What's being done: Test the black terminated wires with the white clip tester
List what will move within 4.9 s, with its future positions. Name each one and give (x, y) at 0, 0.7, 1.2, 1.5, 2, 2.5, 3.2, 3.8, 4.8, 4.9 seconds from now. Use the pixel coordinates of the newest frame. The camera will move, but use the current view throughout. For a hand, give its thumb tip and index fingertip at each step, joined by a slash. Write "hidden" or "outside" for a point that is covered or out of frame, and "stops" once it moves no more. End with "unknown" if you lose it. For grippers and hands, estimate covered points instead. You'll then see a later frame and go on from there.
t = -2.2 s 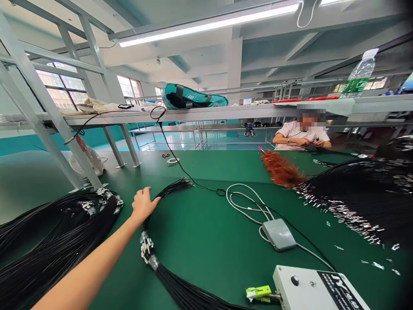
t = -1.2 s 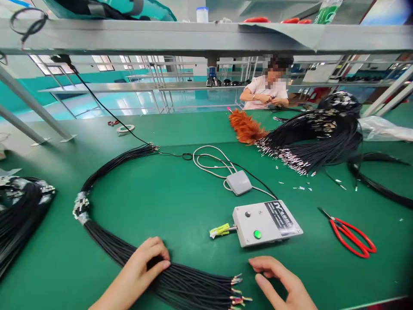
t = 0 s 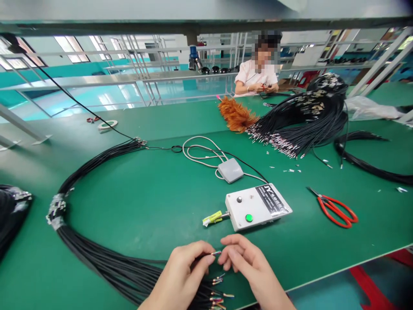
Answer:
black terminated wire: (132, 265) (130, 265) (126, 267) (126, 265) (128, 265) (124, 265) (126, 261) (125, 261) (140, 219) (140, 215)
left hand: (212, 254)/(215, 264) (209, 250)/(211, 261) (209, 251)/(211, 246) (209, 241)/(209, 247) (206, 244)/(209, 255) (196, 225)/(198, 234) (199, 218)/(202, 227) (199, 217)/(202, 226) (152, 163)/(154, 164) (149, 161)/(151, 161)
right hand: (228, 246)/(220, 246) (218, 242)/(217, 247) (204, 249)/(207, 257) (207, 247)/(211, 256) (214, 249)/(212, 250) (219, 219)/(217, 218) (220, 217)/(219, 221) (258, 227)/(251, 223) (252, 266)/(240, 266) (252, 266)/(239, 266)

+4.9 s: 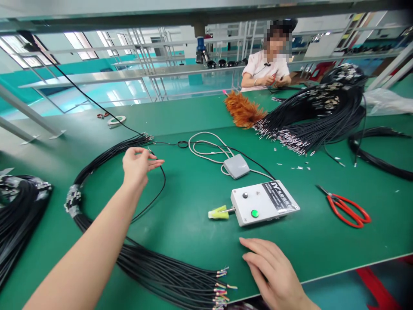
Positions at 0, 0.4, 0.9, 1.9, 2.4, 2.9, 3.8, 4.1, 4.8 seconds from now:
left hand: (156, 156)/(158, 155) (198, 282)/(205, 286) (214, 259)/(221, 259) unknown
right hand: (257, 260)/(244, 259) (251, 257)/(242, 259) (223, 284)/(208, 278) unknown

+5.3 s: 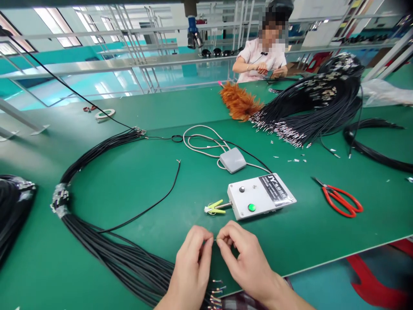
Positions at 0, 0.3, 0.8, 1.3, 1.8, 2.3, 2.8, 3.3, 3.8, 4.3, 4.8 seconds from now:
black terminated wire: (136, 246) (136, 247) (130, 247) (126, 246) (126, 244) (128, 245) (127, 249) (138, 214) stops
black terminated wire: hidden hidden hidden hidden hidden hidden hidden hidden (131, 253) (135, 247) (135, 245)
left hand: (211, 239)/(214, 247) (210, 233)/(212, 245) (197, 220)/(198, 229) (199, 208)/(200, 219) (199, 207)/(201, 218) (201, 209)/(202, 219) (192, 210)/(193, 218) (179, 238)/(186, 234) (187, 273)/(193, 281) (207, 247)/(214, 256) (205, 241)/(210, 249)
right hand: (221, 239)/(219, 247) (225, 239)/(223, 236) (219, 216)/(217, 210) (220, 207)/(221, 212) (221, 210)/(221, 211) (243, 211)/(237, 204) (260, 224)/(253, 225) (251, 246)/(241, 244) (243, 251)/(236, 251) (223, 239)/(219, 245) (216, 241)/(215, 239)

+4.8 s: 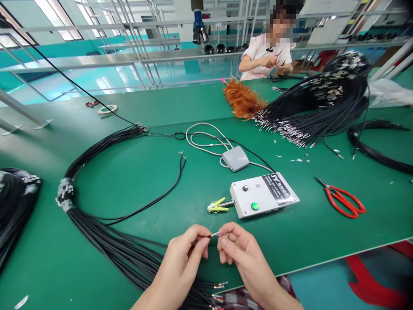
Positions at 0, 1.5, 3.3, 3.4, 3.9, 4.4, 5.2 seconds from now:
left hand: (208, 237)/(213, 245) (205, 227)/(204, 239) (211, 230)/(212, 233) (210, 229)/(211, 231) (206, 226)/(206, 233) unknown
right hand: (219, 238)/(218, 236) (206, 227)/(203, 231) (205, 231)/(209, 239) (206, 230)/(210, 239) (214, 231)/(212, 238) (211, 229)/(212, 239) (229, 232)/(223, 236)

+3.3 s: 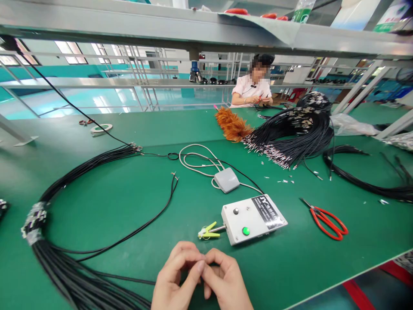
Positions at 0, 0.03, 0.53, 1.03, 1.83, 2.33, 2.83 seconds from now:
black terminated wire: (116, 276) (116, 277) (119, 278) (120, 277) (122, 281) (119, 282) (120, 285)
right hand: (195, 262)/(200, 272) (196, 261)/(201, 272) (205, 261)/(203, 271) (202, 260)/(203, 272) (221, 262)/(215, 268) (213, 241)/(210, 236) (213, 228)/(215, 235)

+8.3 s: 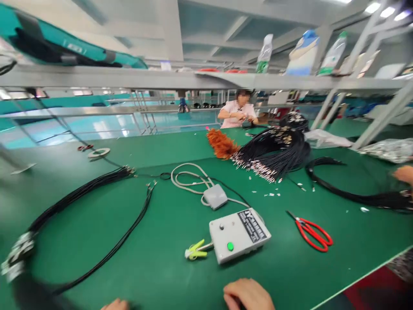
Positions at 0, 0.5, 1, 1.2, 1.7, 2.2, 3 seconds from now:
black terminated wire: hidden hidden (103, 308) (105, 306) outside stops

